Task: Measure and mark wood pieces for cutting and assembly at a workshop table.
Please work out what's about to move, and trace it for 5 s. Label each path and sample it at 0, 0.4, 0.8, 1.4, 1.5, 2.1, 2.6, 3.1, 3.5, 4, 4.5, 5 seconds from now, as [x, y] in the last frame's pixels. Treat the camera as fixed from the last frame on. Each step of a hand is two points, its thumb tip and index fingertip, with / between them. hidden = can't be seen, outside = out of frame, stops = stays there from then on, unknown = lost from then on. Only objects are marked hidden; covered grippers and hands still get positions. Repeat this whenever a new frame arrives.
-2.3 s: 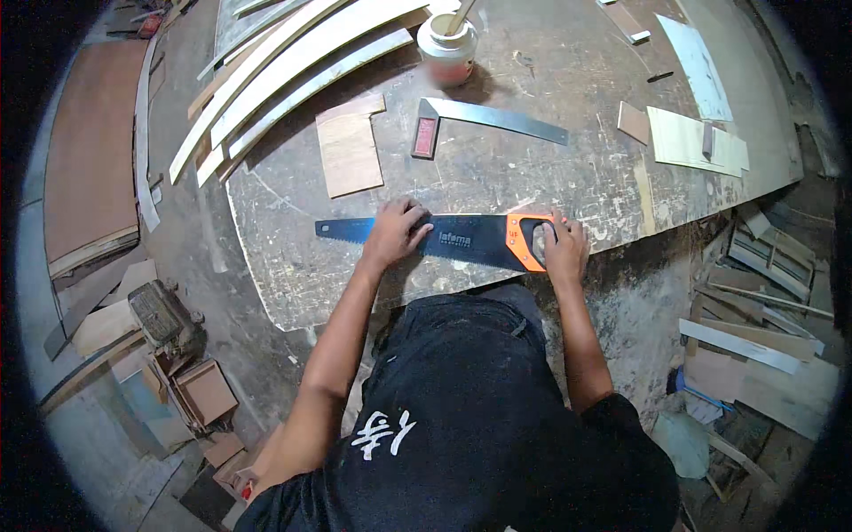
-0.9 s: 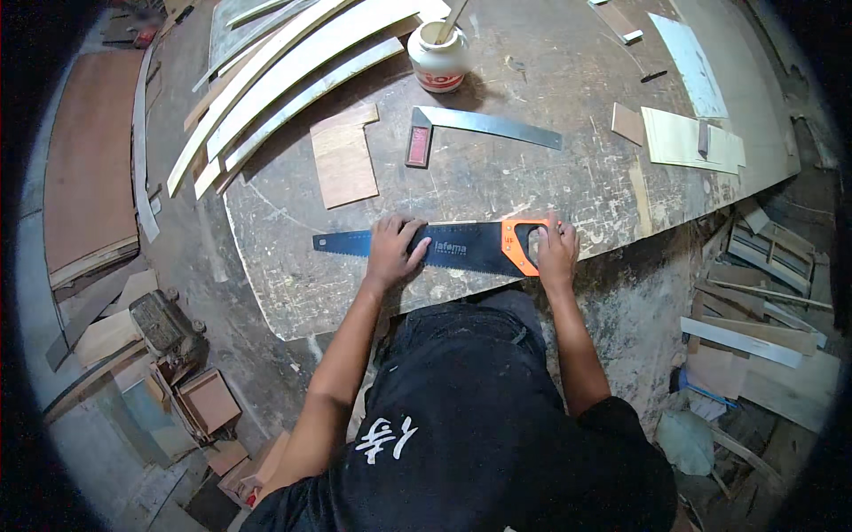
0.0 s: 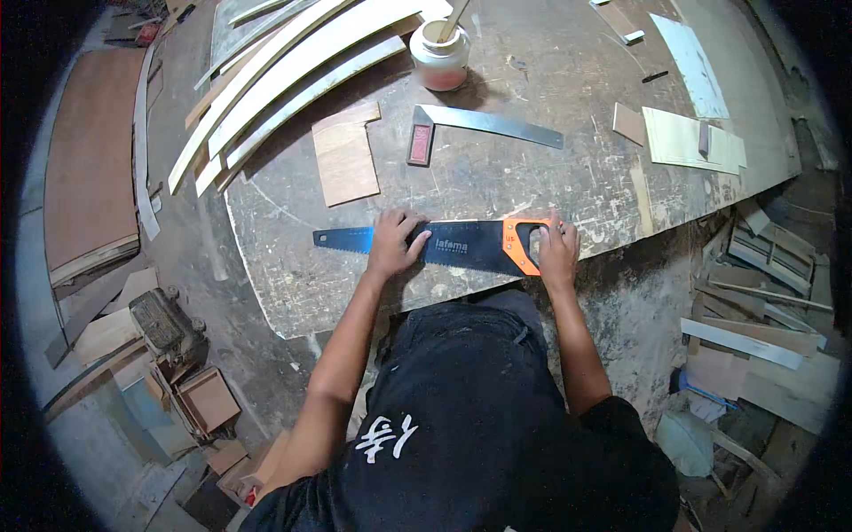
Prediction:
hand saw with orange handle: [445, 243] [444, 244] [445, 243] [444, 243] [446, 241] [443, 241] [448, 231] [433, 223] [446, 217] [436, 215] [440, 219] [445, 227]
left hand: [428, 234]/[425, 221] [428, 235]/[424, 221] [428, 233]/[423, 218] [429, 233]/[425, 214] [431, 229]/[425, 205] [429, 222]/[422, 203] [436, 227]/[406, 197] [510, 280]/[513, 242] [450, 283]/[450, 248] [451, 274]/[447, 243] [457, 273]/[445, 252] [455, 231]/[449, 212]
right hand: [543, 232]/[554, 211] [542, 232]/[554, 211] [542, 230]/[554, 210] [544, 230]/[553, 209] [545, 228]/[555, 207] [540, 231]/[550, 211] [540, 222]/[553, 204] [554, 224]/[570, 209] [531, 207]/[545, 192] [532, 205]/[544, 193] [531, 213]/[544, 195] [534, 214]/[546, 200]

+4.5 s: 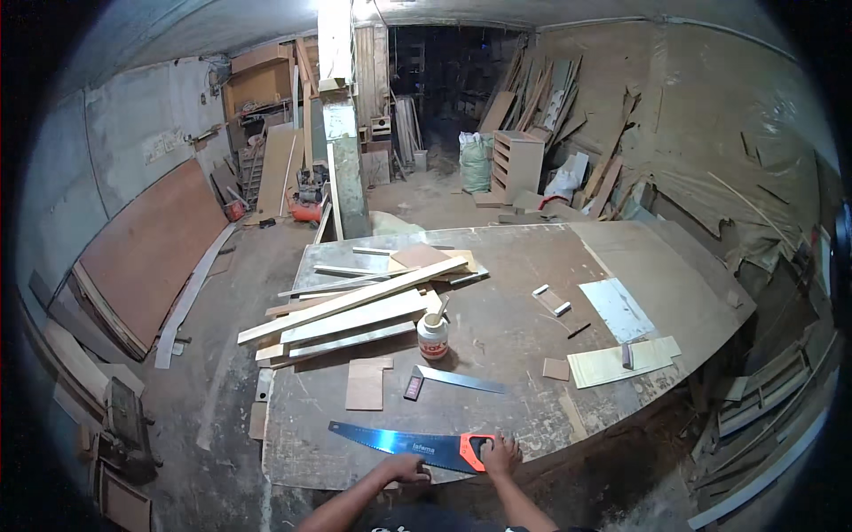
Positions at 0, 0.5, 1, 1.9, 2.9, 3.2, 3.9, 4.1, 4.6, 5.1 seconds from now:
hand saw with orange handle: [419, 446] [422, 448] [422, 449] [420, 448] [422, 453] [418, 461] [408, 471] stops
dark pencil: [579, 330] [579, 330] [579, 330] [579, 330] [579, 330] [579, 330] [579, 330] [572, 327] [563, 379] [558, 393]
left hand: [427, 481]/[420, 470] [429, 450]/[426, 437] [421, 458]/[428, 445] [420, 462]/[421, 436] [415, 461]/[413, 439] [397, 446]/[389, 429] [382, 445]/[373, 436] [387, 443]/[378, 433] [384, 441]/[380, 440] [383, 441]/[377, 443]
right hand: [489, 443]/[498, 431] [490, 443]/[499, 433] [491, 448]/[501, 437] [496, 445]/[504, 443] [484, 452]/[493, 443] [514, 433]/[519, 424] [560, 349]/[570, 337] [568, 353]/[573, 347] [571, 391]/[571, 386] [560, 414]/[562, 415]

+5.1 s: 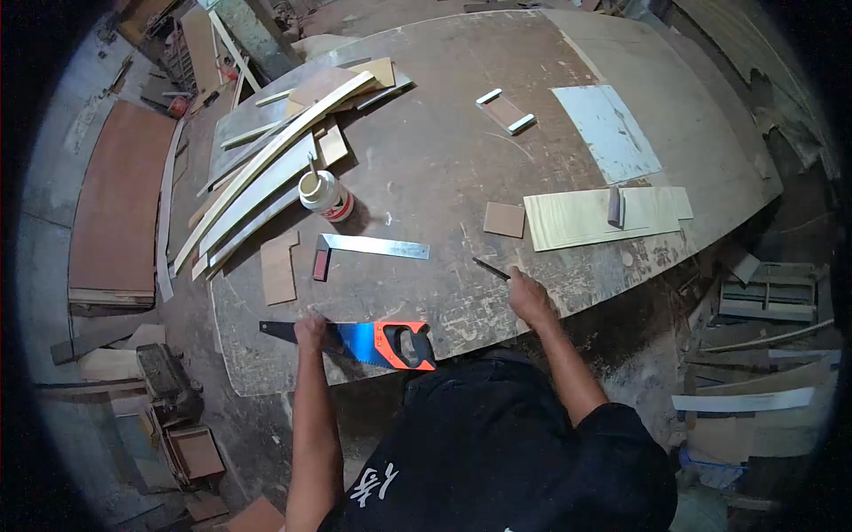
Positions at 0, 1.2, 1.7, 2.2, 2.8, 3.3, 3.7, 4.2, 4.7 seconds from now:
small brown plywood square: [505, 219] [505, 219] [500, 218] [439, 281] [422, 322] [412, 340] [395, 361] [354, 355] [310, 336]
dark pencil: [493, 269] [469, 165] stops
left hand: [319, 320]/[316, 322] [329, 331]/[320, 323] [321, 317]/[313, 313] [332, 336]/[317, 318] [329, 336]/[310, 306] [383, 326]/[400, 307] [393, 352]/[397, 343] [352, 353]/[355, 344] [311, 336]/[316, 328]
right hand: [510, 282]/[514, 280] [480, 234]/[494, 214] [503, 239]/[512, 213] [450, 298]/[448, 257] [439, 335]/[425, 287] [430, 350]/[414, 304] [417, 371]/[395, 330] [425, 337]/[436, 323] [421, 340]/[444, 323]

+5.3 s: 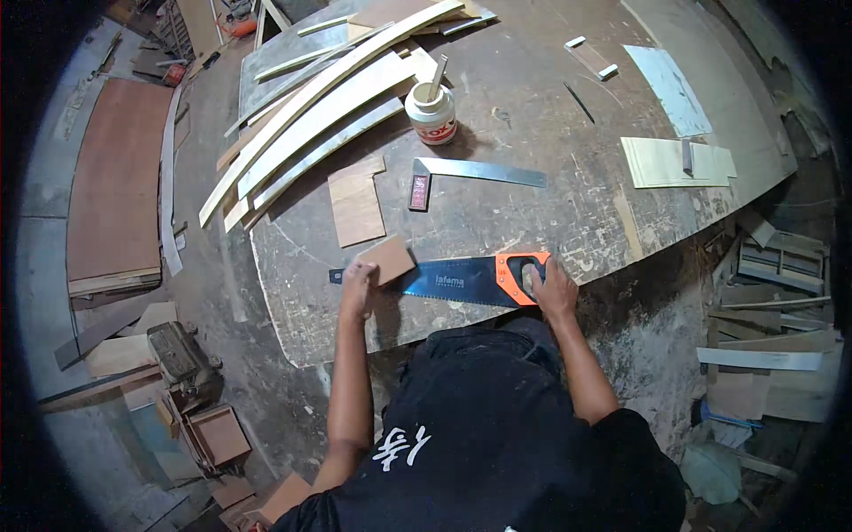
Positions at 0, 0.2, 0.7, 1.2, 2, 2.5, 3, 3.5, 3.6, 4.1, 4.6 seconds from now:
hand saw with orange handle: [447, 279] [448, 281] [451, 292] [456, 297] [463, 300] [464, 300] [460, 292] stops
small brown plywood square: [386, 261] [364, 257] [368, 259] [374, 258] [362, 248] [359, 251] [363, 250] [365, 248] [365, 247] [392, 242] [438, 242]
left hand: [372, 265]/[375, 260] [350, 264]/[353, 256] [354, 263]/[356, 259] [362, 261]/[359, 255] [365, 256]/[341, 241] [361, 263]/[325, 256] [358, 262]/[350, 259] [349, 261]/[351, 258] [350, 260]/[353, 257] [372, 252]/[377, 251] [415, 257]/[419, 253]
right hand: [532, 270]/[548, 266] [533, 271]/[549, 269] [538, 282]/[554, 277] [541, 290]/[557, 287] [547, 298]/[567, 292] [549, 293]/[566, 293] [548, 279]/[566, 273] [545, 276]/[566, 264] [544, 275]/[566, 264] [558, 253]/[566, 253] [498, 247]/[507, 250]

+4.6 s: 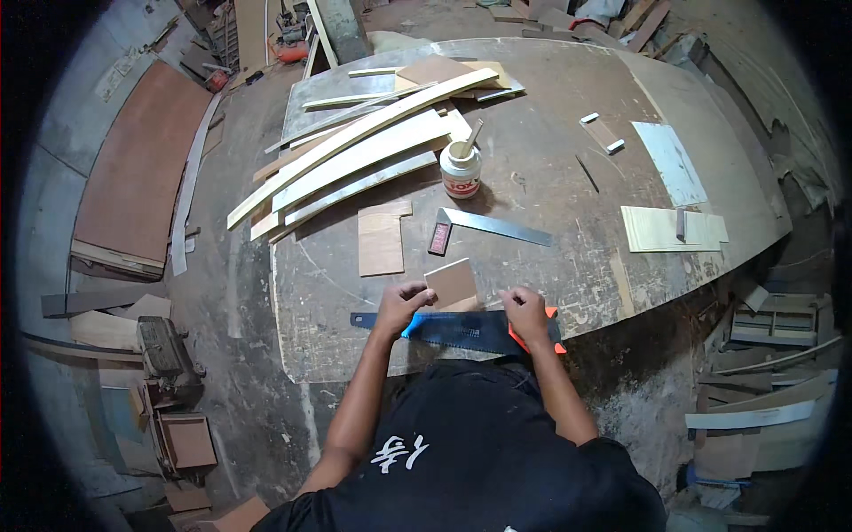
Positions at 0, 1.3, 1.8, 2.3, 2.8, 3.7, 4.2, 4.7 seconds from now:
small brown plywood square: [451, 283] [464, 293] stops
right hand: [503, 294]/[511, 299] [483, 307]/[481, 282] [488, 299]/[482, 292] [491, 295]/[481, 290] [495, 293]/[480, 286] [486, 302]/[479, 297] [481, 307]/[477, 307] [482, 307]/[478, 308]

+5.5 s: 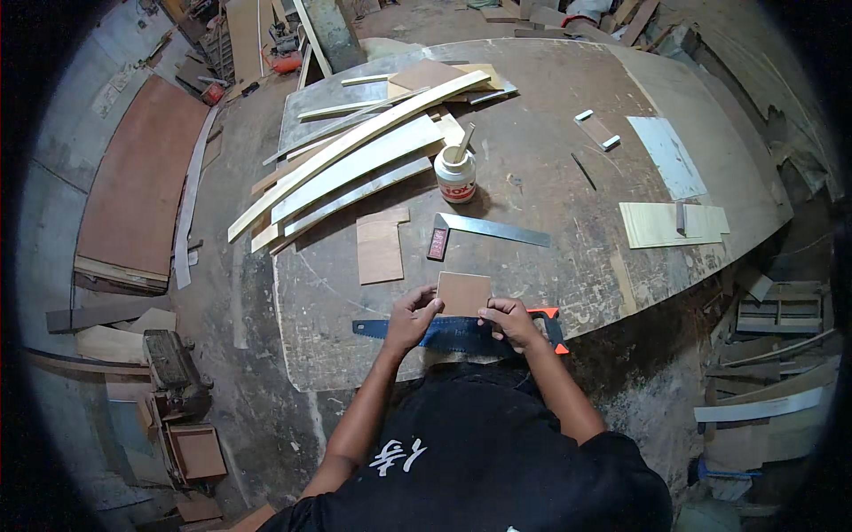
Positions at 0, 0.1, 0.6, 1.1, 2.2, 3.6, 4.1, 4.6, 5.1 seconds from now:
small brown plywood square: [463, 294] [463, 295] [449, 289] [473, 280] [476, 281] [462, 289] [446, 317] [452, 318] [457, 317]
left hand: [437, 301]/[438, 289] [438, 302]/[438, 289] [435, 299]/[433, 294] [456, 289]/[459, 292] [432, 321]/[426, 319] [445, 290]/[449, 289] [444, 295]/[446, 304] [456, 295]/[453, 299] [459, 293]/[457, 297]
right hand: [481, 311]/[481, 315] [481, 311]/[481, 315] [497, 303]/[490, 301] [513, 314]/[508, 312] [550, 328]/[566, 322] [547, 323]/[567, 320] [540, 312]/[551, 308] [482, 331]/[484, 301] [477, 340]/[475, 299]

